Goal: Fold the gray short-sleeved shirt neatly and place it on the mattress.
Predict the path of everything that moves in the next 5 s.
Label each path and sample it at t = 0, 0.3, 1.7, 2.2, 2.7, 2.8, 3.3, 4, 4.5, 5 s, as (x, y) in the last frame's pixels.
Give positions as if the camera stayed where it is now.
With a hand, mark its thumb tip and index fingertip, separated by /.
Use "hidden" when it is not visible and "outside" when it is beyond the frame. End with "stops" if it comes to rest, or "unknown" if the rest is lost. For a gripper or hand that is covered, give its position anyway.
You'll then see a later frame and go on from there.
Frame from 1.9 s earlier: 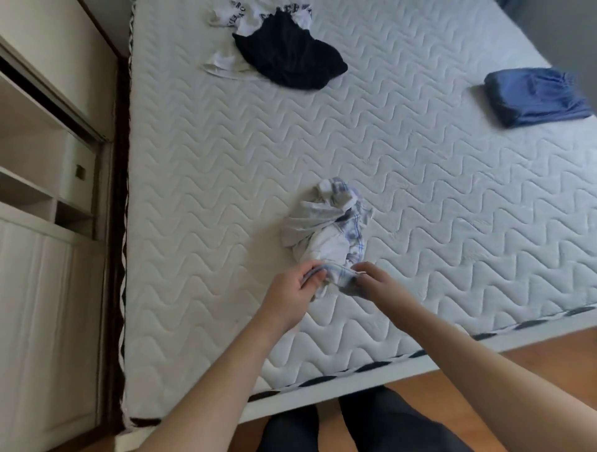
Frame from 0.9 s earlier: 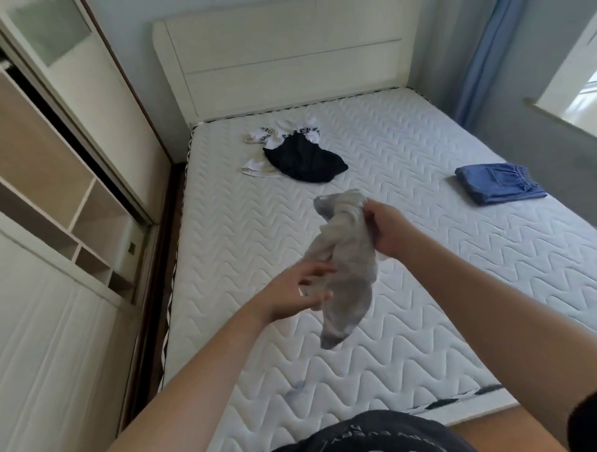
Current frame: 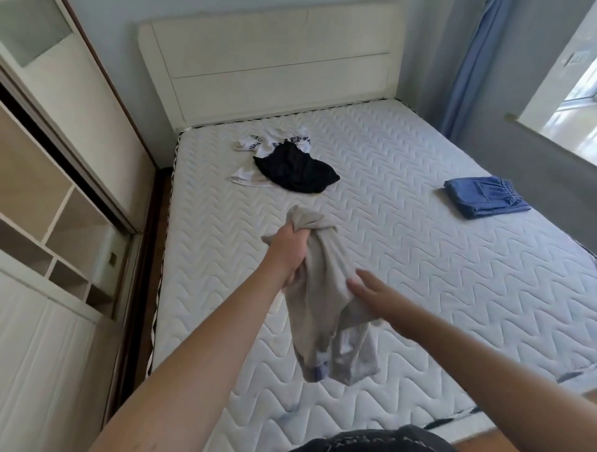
gray short-sleeved shirt with plaid trim: (324, 289) (316, 273) (343, 277) (342, 293) (335, 305) (333, 310) (338, 310) (329, 293) (324, 279) (285, 314)
left hand: (309, 221)/(314, 217) (314, 210)/(310, 210) (315, 270)/(313, 246) (323, 248)/(337, 222) (310, 241)/(320, 218) (312, 246)/(327, 230) (316, 250)/(313, 259) (300, 193)/(322, 175) (256, 172)/(272, 145) (237, 207)/(245, 194)
right hand: (344, 278)/(345, 270) (345, 279)/(341, 291) (367, 225)/(365, 229) (359, 231)/(346, 233) (343, 254)/(339, 269) (344, 244)/(341, 267) (331, 244)/(336, 271) (343, 301)/(343, 297) (387, 322)/(384, 339) (386, 311)/(385, 304)

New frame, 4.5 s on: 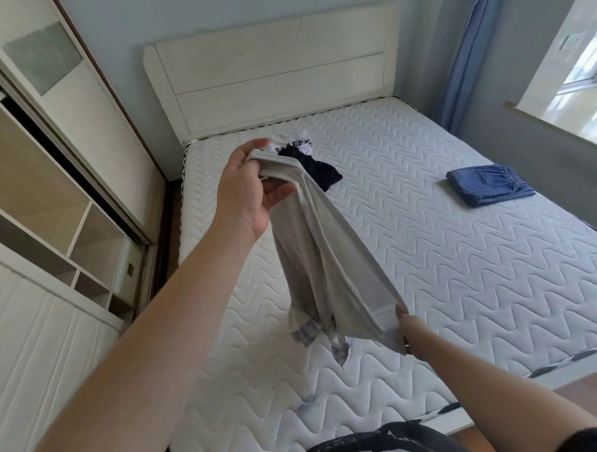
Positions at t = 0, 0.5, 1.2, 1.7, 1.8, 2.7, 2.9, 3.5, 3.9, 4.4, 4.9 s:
gray short-sleeved shirt with plaid trim: (328, 266) (299, 297) (314, 309) (351, 329) (355, 333) (345, 338) (333, 327) (304, 151) (324, 161) (334, 287) (350, 321)
left hand: (259, 168)/(271, 143) (244, 203)/(251, 191) (206, 281)/(221, 274) (252, 332)/(266, 335) (268, 356)/(275, 359) (246, 334)/(257, 330) (234, 298)/(238, 299) (164, 67)/(169, 50) (213, 146)/(213, 147) (268, 374)/(258, 371) (285, 449)/(279, 449)
right hand: (393, 306)/(392, 323) (391, 294)/(389, 288) (480, 294)/(464, 288) (512, 314)/(504, 309) (515, 321)/(508, 315) (499, 290)/(489, 284) (469, 274)/(464, 270) (450, 24)/(446, 8) (450, 94)/(445, 95) (452, 307)/(452, 306) (480, 378)/(484, 379)

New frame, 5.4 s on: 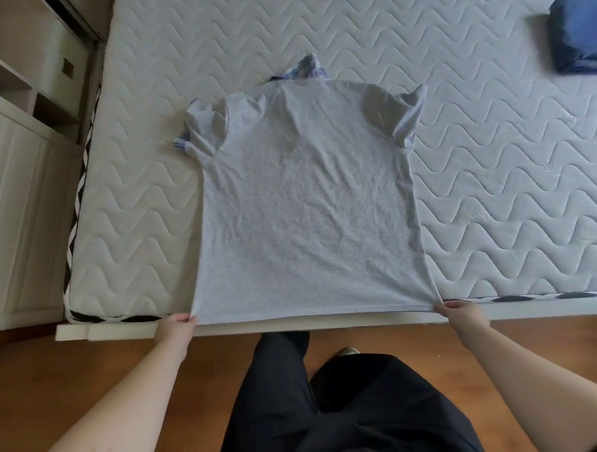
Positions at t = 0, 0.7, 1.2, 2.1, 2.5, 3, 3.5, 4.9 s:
gray short-sleeved shirt with plaid trim: (308, 196) (308, 202) (308, 202) (308, 202) (308, 202) (320, 186) (310, 177) (281, 165)
left hand: (195, 320)/(190, 319) (190, 311)/(194, 311) (207, 286)/(213, 282) (157, 165)/(164, 157) (192, 135)/(196, 122) (199, 121)/(203, 122) (180, 145)/(158, 133) (176, 147)/(174, 153)
right hand: (433, 306)/(439, 307) (398, 291)/(389, 285) (358, 259)/(366, 229) (248, 138)/(265, 111) (254, 126)/(264, 105) (250, 128)/(257, 106) (234, 133)/(240, 110) (212, 158)/(207, 138)

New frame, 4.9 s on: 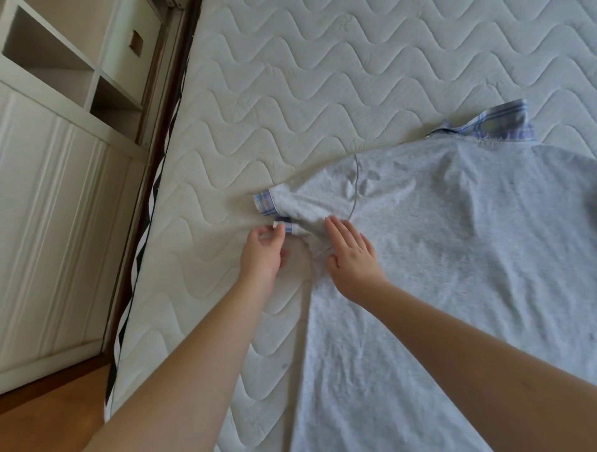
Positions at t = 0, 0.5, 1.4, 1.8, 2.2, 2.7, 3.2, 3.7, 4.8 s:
gray short-sleeved shirt with plaid trim: (457, 303) (457, 301) (460, 288) (454, 289) (452, 286) (447, 290) (420, 307) (420, 307) (427, 306)
left hand: (281, 222)/(275, 227) (279, 292)/(278, 286) (281, 167)/(285, 161) (371, 186)/(370, 152) (365, 196)/(371, 169) (370, 196)/(369, 165) (376, 195)/(376, 167) (578, 264)/outside outside/(591, 212)
right hand: (334, 251)/(328, 215) (324, 242)/(331, 214) (356, 238)/(357, 208) (395, 182)/(402, 154) (410, 165)/(407, 153) (407, 159)/(411, 131) (505, 224)/(521, 192) outside outside

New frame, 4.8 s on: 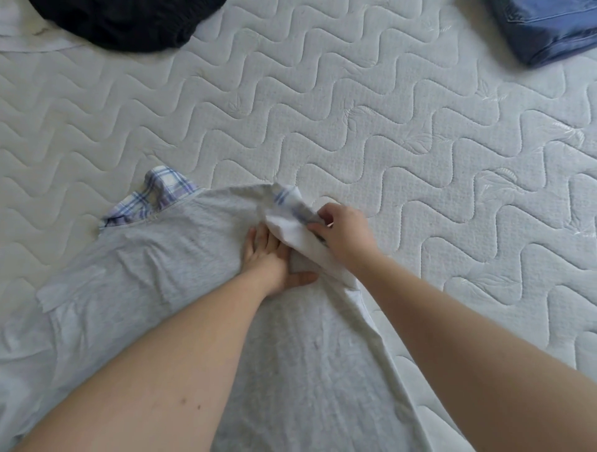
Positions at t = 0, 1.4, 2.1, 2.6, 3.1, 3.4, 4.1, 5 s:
gray short-sleeved shirt with plaid trim: (252, 359) (253, 366) (233, 353) (232, 356) (230, 357) (237, 357) (238, 357) (231, 355)
left hand: (316, 276)/(287, 219) (322, 276)/(290, 212) (286, 184)/(280, 173) (290, 172)/(291, 172) (332, 196)/(330, 189) (351, 177)/(343, 182) (356, 183)/(361, 172) (262, 248)/(255, 196)
right hand: (310, 222)/(315, 222) (325, 253)/(341, 222) (331, 272)/(346, 238) (331, 272)/(346, 239) (332, 271)/(346, 239) (332, 272)/(346, 239) (332, 273)/(344, 239) (381, 248)/(411, 222)

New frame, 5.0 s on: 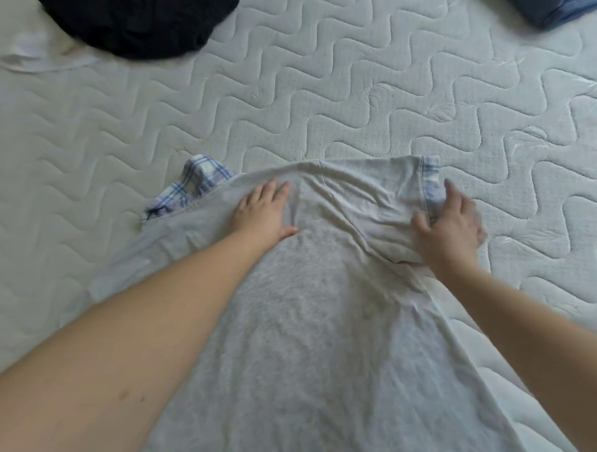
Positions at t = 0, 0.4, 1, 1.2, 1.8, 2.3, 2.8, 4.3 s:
gray short-sleeved shirt with plaid trim: (271, 345) (277, 341) (227, 342) (226, 352) (225, 365) (239, 395) (244, 410) outside
left hand: (299, 227)/(287, 178) (297, 236)/(286, 169) (249, 202)/(259, 212) (206, 203)/(235, 223) (215, 225)/(214, 208) (309, 354)/(303, 351) (404, 396)/(389, 388) outside
right hand: (420, 212)/(448, 185) (402, 198)/(413, 200) (259, 277)/(254, 263) (227, 275)/(232, 252) (306, 343)/(308, 292) (368, 398)/(361, 347) outside outside

